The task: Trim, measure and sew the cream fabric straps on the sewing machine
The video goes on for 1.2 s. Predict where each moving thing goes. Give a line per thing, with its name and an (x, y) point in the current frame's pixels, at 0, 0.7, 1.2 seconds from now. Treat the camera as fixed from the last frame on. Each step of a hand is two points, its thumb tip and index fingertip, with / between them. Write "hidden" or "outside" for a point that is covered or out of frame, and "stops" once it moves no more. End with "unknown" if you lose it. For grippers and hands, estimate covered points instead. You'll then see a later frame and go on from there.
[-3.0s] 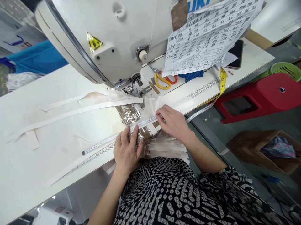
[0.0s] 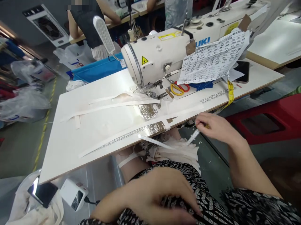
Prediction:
yellow and white measuring tape: (194, 135) (234, 97) (234, 97)
cream fabric strap: (153, 121) (148, 139) (152, 153)
right hand: (196, 124)/(195, 128) (178, 130)/(174, 128) (174, 146)/(173, 146)

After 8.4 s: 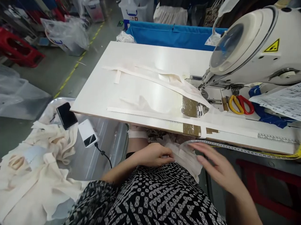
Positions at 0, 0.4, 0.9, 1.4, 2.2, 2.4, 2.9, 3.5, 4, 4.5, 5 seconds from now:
yellow and white measuring tape: (221, 146) (169, 136) (158, 115) (159, 116) (164, 117) (162, 116) (170, 118) (182, 121) (181, 121) (191, 121) (199, 126)
left hand: (174, 161)/(171, 164) (150, 134)/(150, 138) (143, 120)/(146, 112) (146, 121)/(148, 113) (142, 120)/(145, 112) (141, 120)/(144, 112) (166, 128)/(170, 113) (167, 129)/(170, 118) (166, 128)/(169, 118) (185, 135)/(189, 119) (183, 135)/(187, 123)
right hand: (204, 158)/(197, 147) (175, 138)/(173, 140) (164, 114)/(165, 117) (164, 115)/(165, 118) (172, 117)/(171, 117) (170, 117)/(169, 117) (166, 116)/(165, 115) (191, 121)/(190, 122) (189, 122)/(188, 122) (190, 121)/(189, 121) (210, 127)/(209, 127)

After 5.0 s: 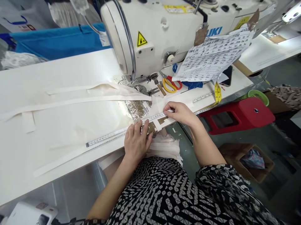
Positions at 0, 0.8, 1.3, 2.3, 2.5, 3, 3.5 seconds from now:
yellow and white measuring tape: (158, 116) (156, 116) (155, 117) (173, 125) (182, 127) (218, 98) (218, 98)
cream fabric strap: (136, 123) (136, 123) (136, 123) (136, 123) (141, 122) (137, 131) (129, 145)
left hand: (151, 133)/(147, 120) (148, 132)/(146, 121) (148, 133)/(146, 121) (140, 139)/(140, 126) (121, 146)/(116, 134) (106, 155)/(99, 146) (89, 168)/(88, 165)
right hand: (165, 113)/(165, 113) (165, 114)/(164, 113) (164, 113)/(163, 114) (188, 120)/(188, 121) (192, 115)/(189, 114) (171, 123)/(167, 119) (164, 137)/(158, 135)

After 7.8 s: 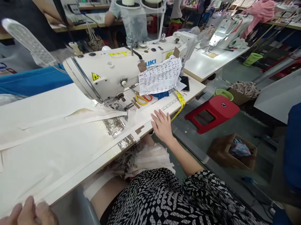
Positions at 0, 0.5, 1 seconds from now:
cream fabric strap: (115, 141) (92, 156) (95, 177)
right hand: (152, 122)/(149, 117) (127, 146)/(126, 137) (116, 167)/(120, 163)

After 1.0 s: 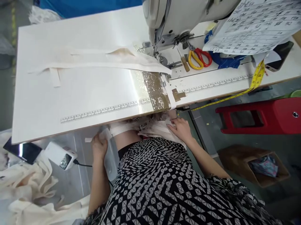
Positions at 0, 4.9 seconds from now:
right hand: (169, 123)/(169, 121) (86, 146)/(89, 132)

